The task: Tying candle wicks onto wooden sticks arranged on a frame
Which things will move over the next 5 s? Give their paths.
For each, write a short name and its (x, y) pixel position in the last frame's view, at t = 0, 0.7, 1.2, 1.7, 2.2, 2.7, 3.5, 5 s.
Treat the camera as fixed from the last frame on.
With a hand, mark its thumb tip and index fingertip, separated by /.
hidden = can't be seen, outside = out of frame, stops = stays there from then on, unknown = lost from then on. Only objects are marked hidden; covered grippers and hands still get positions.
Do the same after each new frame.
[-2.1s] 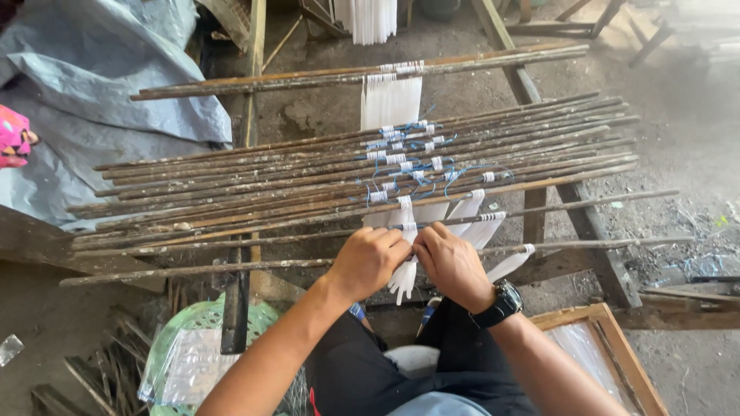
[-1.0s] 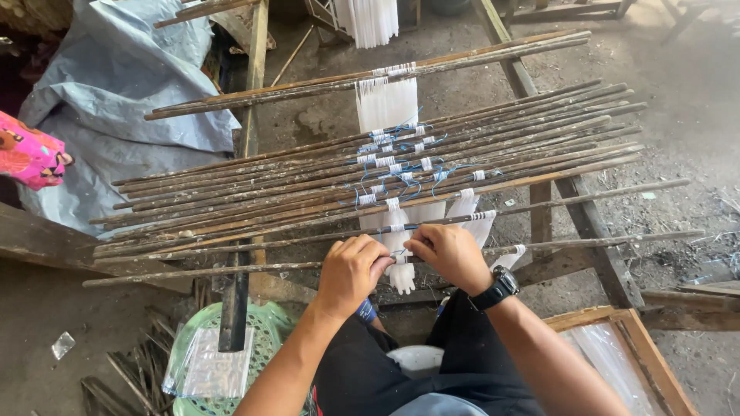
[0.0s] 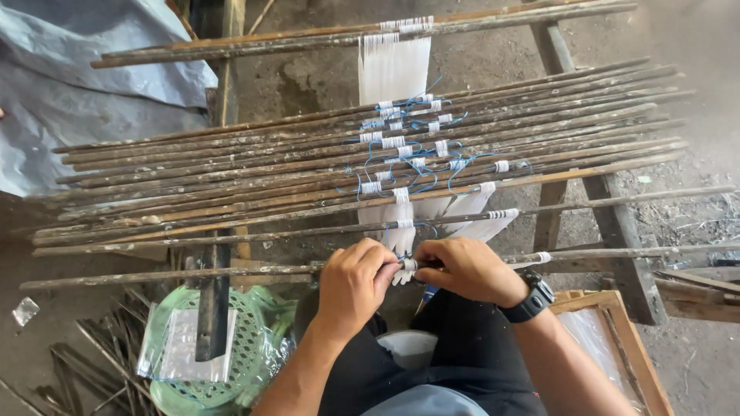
blue tying string: (407, 263) (407, 254) (424, 270) (409, 278) (487, 307) (478, 301) (471, 312) (451, 290)
left hand: (400, 264)/(392, 267) (400, 263)/(391, 267) (386, 274)/(386, 276) (335, 287)/(328, 287) (484, 308)/(476, 306) (481, 305)/(472, 306) (474, 320)/(462, 315) (433, 282)/(432, 285)
right hand: (416, 274)/(427, 268) (422, 247)/(429, 254) (460, 320)/(467, 312) (469, 335)/(475, 327) (492, 301)/(494, 305) (502, 301)/(504, 310) (488, 308)/(490, 319) (459, 283)/(452, 282)

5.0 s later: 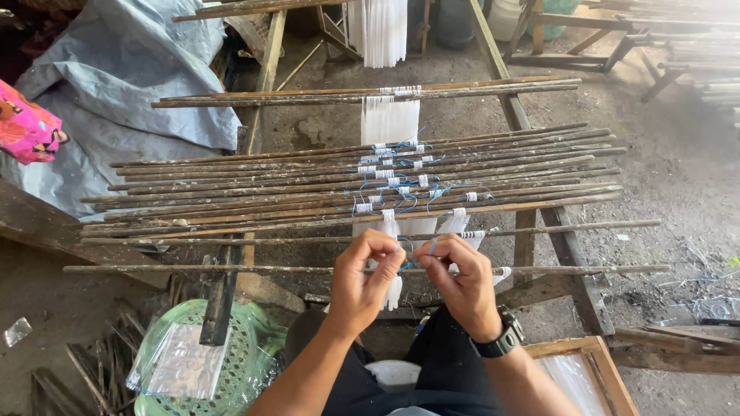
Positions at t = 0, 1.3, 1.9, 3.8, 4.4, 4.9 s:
blue tying string: (414, 260) (435, 276) (427, 266) hidden hidden (408, 268)
left hand: (400, 251)/(400, 255) (430, 278)/(430, 274) (421, 277)/(418, 276) unknown
right hand: (420, 256)/(416, 258) (445, 274)/(445, 275) (440, 270)/(431, 261) (399, 287)/(405, 293) (394, 291)/(411, 301) (412, 281)/(415, 284)

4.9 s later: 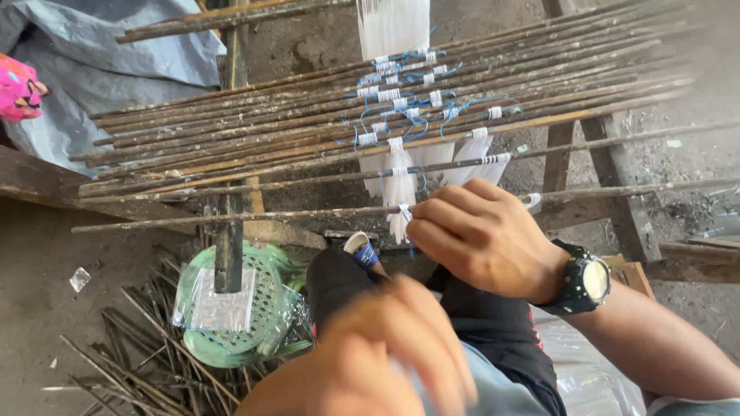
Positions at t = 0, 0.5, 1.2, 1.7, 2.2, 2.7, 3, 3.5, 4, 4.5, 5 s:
blue tying string: (407, 216) (422, 205) (423, 204) (406, 219) (420, 258) (423, 242) (437, 240) (444, 237) (443, 231) (436, 230) (435, 222)
left hand: (431, 375)/(421, 374) (428, 207)/(420, 199) (436, 204)/(424, 200) (434, 257)/(436, 247) (430, 300)/(433, 296) (409, 258)/(409, 267) (432, 231)/(429, 235) (443, 225)/(439, 226) (438, 221)/(439, 228) (434, 219)/(434, 237) (430, 210)/(432, 227)
right hand: (412, 233)/(417, 234) (434, 194)/(440, 198) (434, 198)/(438, 199) (441, 258)/(451, 257) (441, 268)/(429, 280) (431, 261)/(432, 266) (443, 249)/(441, 257) (450, 241)/(449, 250) (454, 230)/(453, 236) (440, 217)/(441, 215) (440, 227)/(440, 224)

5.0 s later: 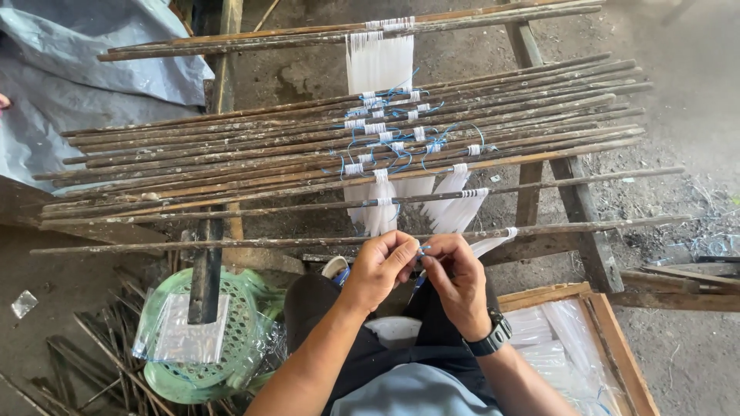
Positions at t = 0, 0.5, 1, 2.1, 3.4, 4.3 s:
wooden stick with two small candle bunches: (365, 240) (365, 240) (365, 240) (365, 240) (365, 240) (390, 208)
blue tying string: (421, 252) (422, 251) (424, 250) (429, 255) (384, 253) (362, 181)
left hand: (416, 241)/(418, 257) (416, 244)/(419, 258) (420, 244)/(421, 258) (424, 258)/(427, 258) (382, 252)/(379, 258) (334, 148)/(329, 156)
right hand: (426, 257)/(425, 254) (419, 259)/(425, 254) (427, 256)/(430, 254) (439, 254)/(436, 258) (428, 324)/(422, 327) (536, 173)/(541, 162)

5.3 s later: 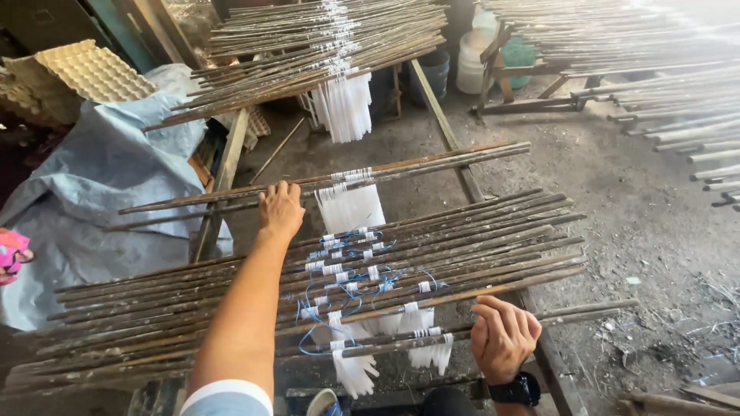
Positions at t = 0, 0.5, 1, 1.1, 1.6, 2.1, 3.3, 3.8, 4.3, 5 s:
wooden stick with two small candle bunches: (335, 352) (334, 349) (321, 354) (334, 356) (317, 359) (317, 369) stops
wooden stick with a row of white candles: (327, 190) (292, 156) (177, 239) (233, 338) outside outside (387, 359) (339, 394) stops
left hand: (303, 208)/(295, 193) (275, 170)/(257, 173) (112, 286)/(64, 303) (159, 384)/(126, 386) outside outside outside/(302, 393) outside outside outside
right hand: (482, 316)/(472, 309) (471, 322)/(467, 321) (442, 355)/(462, 335) (443, 361)/(458, 336) (428, 362)/(435, 337) (453, 415)/(450, 394) (515, 359)/(511, 346) unknown

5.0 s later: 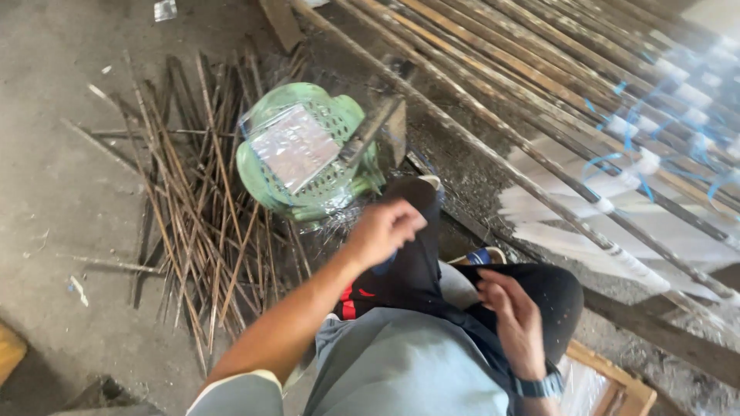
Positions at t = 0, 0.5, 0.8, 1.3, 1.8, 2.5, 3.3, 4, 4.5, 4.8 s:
dark wooden stick with two candle bunches: (636, 169) (636, 169) (636, 169) (636, 169) (636, 169) (636, 169) (636, 169) (620, 170) (591, 167) (606, 168)
blue tying string: hidden (537, 298) (538, 310) (535, 311) (608, 332) (633, 314) (686, 368) outside (734, 189) hidden
left hand: (417, 222)/(419, 225) (487, 300)/(484, 302) (492, 307)/(491, 309) (479, 305)/(473, 304) (603, 312)/(614, 308) (672, 281)/(663, 285) (671, 368)/(659, 362) outside/(728, 212) (726, 190)/(709, 193) (713, 203)/(689, 198)
right hand: (496, 286)/(484, 273) (523, 297)/(520, 282) (547, 315)/(538, 300) (609, 325)/(588, 315) (625, 328)/(608, 323) (616, 342)/(601, 343) (699, 380)/(690, 376) outside outside outside

